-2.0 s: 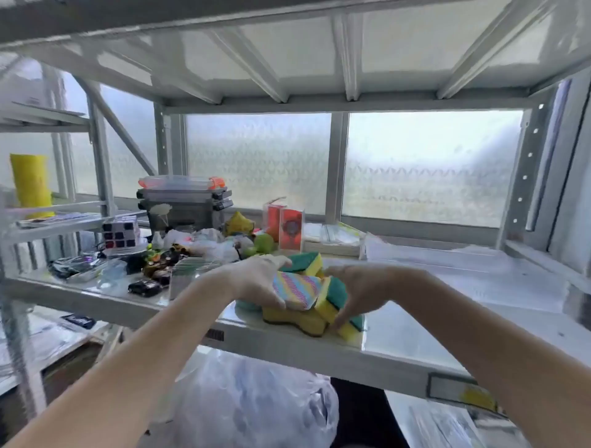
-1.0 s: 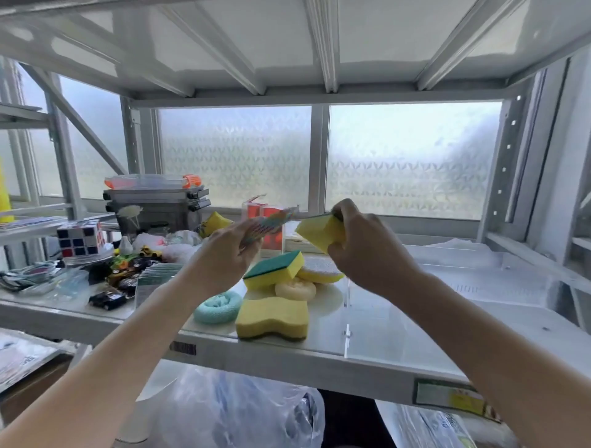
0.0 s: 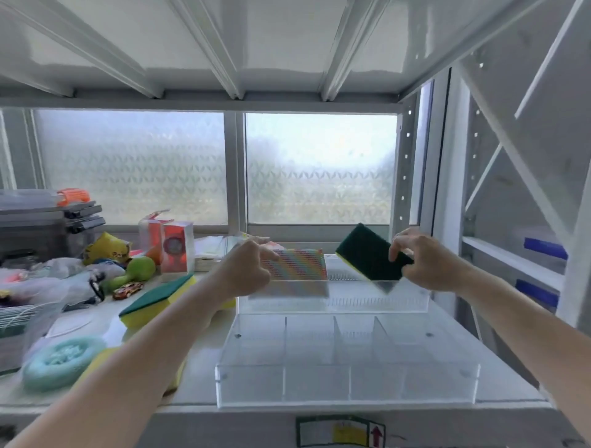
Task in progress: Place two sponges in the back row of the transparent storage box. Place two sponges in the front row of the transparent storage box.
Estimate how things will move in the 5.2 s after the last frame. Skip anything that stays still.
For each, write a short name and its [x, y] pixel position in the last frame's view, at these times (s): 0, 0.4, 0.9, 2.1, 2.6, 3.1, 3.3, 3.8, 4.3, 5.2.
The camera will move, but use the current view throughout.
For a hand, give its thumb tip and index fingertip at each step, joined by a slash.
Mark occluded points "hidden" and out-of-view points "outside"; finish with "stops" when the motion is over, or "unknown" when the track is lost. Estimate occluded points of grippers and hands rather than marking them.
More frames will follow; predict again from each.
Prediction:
rectangular green and yellow sponge: [373, 257] [365, 261] [363, 270] [366, 266] [371, 267] stops
rectangular green and yellow sponge: [156, 303] [156, 303] [156, 303] [156, 303] [156, 303] [156, 303] [166, 292] [150, 265] [146, 219] [343, 239]
wavy yellow and green sponge: [172, 379] [172, 379] [172, 379] [172, 379] [172, 379] [172, 379] [172, 379] [137, 386] [152, 352] [444, 302]
left hand: [259, 268]/[283, 252] [277, 278]/[278, 246] [272, 265]/[276, 237] [269, 266]/[284, 246] [214, 258]/[221, 225] [162, 315]/[158, 259] [163, 319]/[176, 268] [151, 271]/[153, 248] [150, 219]/[144, 206] [320, 255]/[337, 221]
right hand: [404, 269]/[390, 265] [374, 280]/[371, 245] [380, 268]/[364, 243] [371, 257]/[362, 241] [300, 244]/[294, 215] [155, 321]/[170, 280] [126, 364]/[156, 321] [130, 381]/[131, 366] [112, 380]/[135, 308] [441, 313]/[449, 277]

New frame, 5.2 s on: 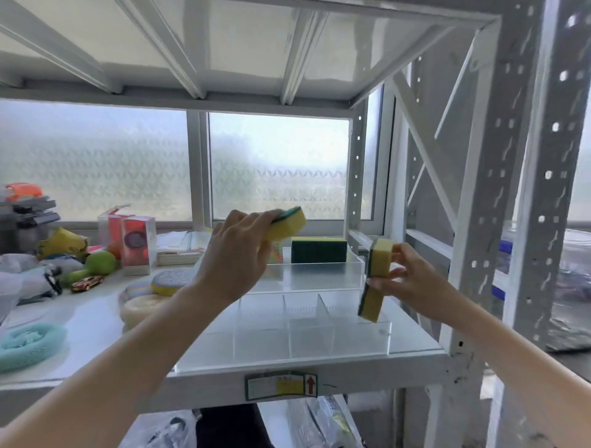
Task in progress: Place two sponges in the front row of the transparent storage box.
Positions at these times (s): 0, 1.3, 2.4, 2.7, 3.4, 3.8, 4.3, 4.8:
rectangular green and yellow sponge: [283, 224] [284, 249] [325, 248] [315, 224] [321, 252] [321, 254] [323, 261] [323, 261]
wavy yellow and green sponge: [375, 280] [363, 310] [363, 316] stops
left hand: [266, 240]/[281, 211] [264, 264]/[282, 234] [329, 281]/[322, 236] [297, 235]/[278, 201] [297, 247]/[302, 230] [296, 248]/[302, 232] [186, 247]/[189, 222] [60, 323]/[64, 293]
right hand: [365, 285]/[373, 257] [361, 313]/[354, 286] [330, 233]/[328, 243] [342, 216]/[338, 213] [342, 248]/[340, 235] [341, 247]/[340, 229] [252, 255]/[251, 225] [133, 288]/[138, 260]

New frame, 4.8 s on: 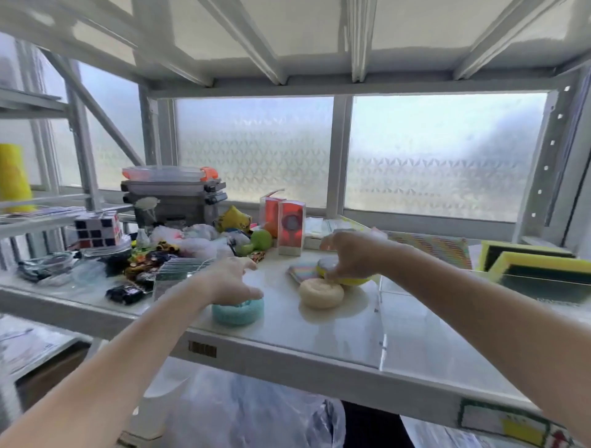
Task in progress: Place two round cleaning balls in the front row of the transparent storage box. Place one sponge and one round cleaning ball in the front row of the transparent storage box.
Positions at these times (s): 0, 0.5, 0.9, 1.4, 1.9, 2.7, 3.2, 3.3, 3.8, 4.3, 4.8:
teal round cleaning ball: [237, 309] [251, 304] [265, 274] [399, 275] [476, 314] [464, 346] [464, 346] [464, 346] [464, 338] stops
beige round cleaning ball: [321, 293] [308, 294] [319, 280] [475, 262] [558, 337] [553, 353] [559, 357] [560, 357] [562, 352] stops
left hand: [263, 292]/[259, 266] [267, 320]/[263, 284] [282, 292]/[278, 258] [434, 271]/[418, 251] [503, 321]/[507, 292] [523, 347]/[498, 314] [517, 346]/[501, 320] [517, 347]/[501, 320] [420, 277]/[408, 286] [301, 270]/[293, 251] [324, 285]/[303, 248]
right hand: [321, 271]/[319, 244] [313, 308]/[298, 276] [325, 269]/[308, 257] [459, 242]/[449, 234] [531, 303]/[522, 292] [522, 315]/[515, 313] [531, 324]/[525, 325] [531, 324]/[525, 326] [474, 268]/[459, 252] [323, 275]/[327, 247] [323, 295]/[321, 263]

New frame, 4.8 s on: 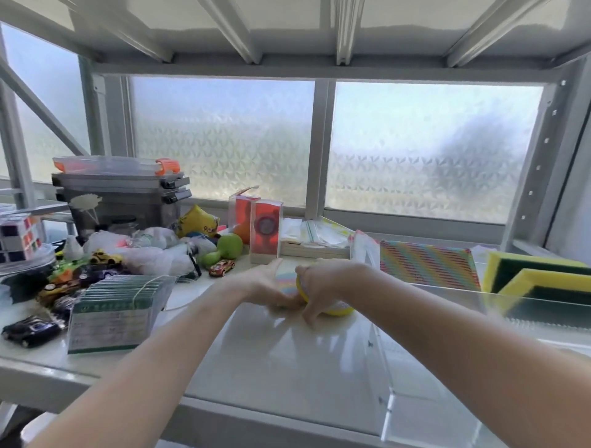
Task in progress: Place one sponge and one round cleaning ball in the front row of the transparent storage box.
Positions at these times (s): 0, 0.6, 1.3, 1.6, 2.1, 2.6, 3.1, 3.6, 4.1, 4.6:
oval silver and yellow scrubber: [326, 296] [334, 275] [413, 250] [449, 304] [413, 358] [414, 368] [417, 352] [410, 360] stops
pastel rainbow-striped sponge: [287, 285] [287, 264] [338, 232] [380, 225] [364, 232] [362, 237] [398, 232] [410, 240] [398, 243] [399, 250]
left hand: [305, 305]/[280, 257] [291, 292]/[282, 241] [344, 280]/[322, 184] [388, 271]/[355, 167] [372, 273]/[339, 182] [366, 279]/[335, 187] [402, 274]/[364, 176] [413, 279]/[375, 180] [398, 282]/[361, 182] [394, 287]/[360, 188]
right hand: [304, 319]/[301, 276] [318, 272]/[304, 244] [416, 216]/[398, 178] [458, 259]/[446, 231] [392, 305]/[386, 278] [391, 327]/[390, 306] [401, 334]/[403, 310] [385, 335]/[397, 332] [390, 331]/[377, 303] [393, 366]/[369, 312]

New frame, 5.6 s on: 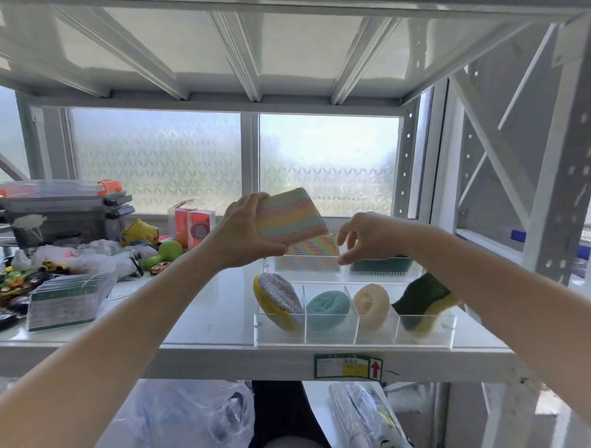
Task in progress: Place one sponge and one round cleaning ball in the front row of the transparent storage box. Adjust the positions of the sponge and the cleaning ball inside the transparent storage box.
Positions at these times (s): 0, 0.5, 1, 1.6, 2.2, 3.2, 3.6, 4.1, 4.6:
rectangular green and yellow sponge: [380, 265] [380, 265] [380, 265] [380, 265] [380, 249] stops
pastel rainbow-striped sponge: [289, 218] [310, 235] [317, 247] [335, 257] stops
left hand: [287, 247]/[271, 193] [303, 253]/[306, 208] [309, 252]/[310, 229] [368, 247]/[359, 203] [374, 253]/[355, 222] [375, 244]/[373, 229] [375, 254]/[369, 238] [375, 255]/[367, 228] [378, 254]/[370, 223]
right hand: [335, 262]/[337, 247] [376, 253]/[376, 237] [376, 255]/[376, 240] [395, 246]/[389, 217] [399, 256]/[382, 227] [387, 249]/[375, 230] [396, 257]/[379, 239] [395, 257]/[377, 237] [396, 256]/[377, 233]

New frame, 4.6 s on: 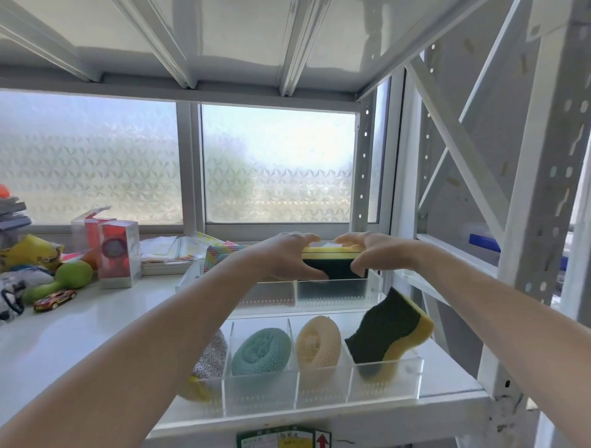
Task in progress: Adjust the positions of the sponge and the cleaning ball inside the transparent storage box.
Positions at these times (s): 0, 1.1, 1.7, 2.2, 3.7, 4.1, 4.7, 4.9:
pastel rainbow-striped sponge: [269, 292] [269, 292] [269, 292] [269, 292] [226, 262] [219, 262] [224, 262] [224, 263]
left hand: [329, 275]/[321, 235] [313, 273]/[322, 241] [316, 275]/[322, 244] [315, 258]/[308, 227] [220, 268]/[232, 233] [214, 268]/[226, 235] [214, 268]/[222, 238] [212, 268]/[221, 238]
right hand: [351, 275]/[330, 246] [352, 272]/[333, 248] [353, 273]/[333, 248] [336, 256]/[326, 224] [259, 261]/[253, 245] [253, 257]/[250, 252] [263, 261]/[253, 242] [267, 267]/[257, 232]

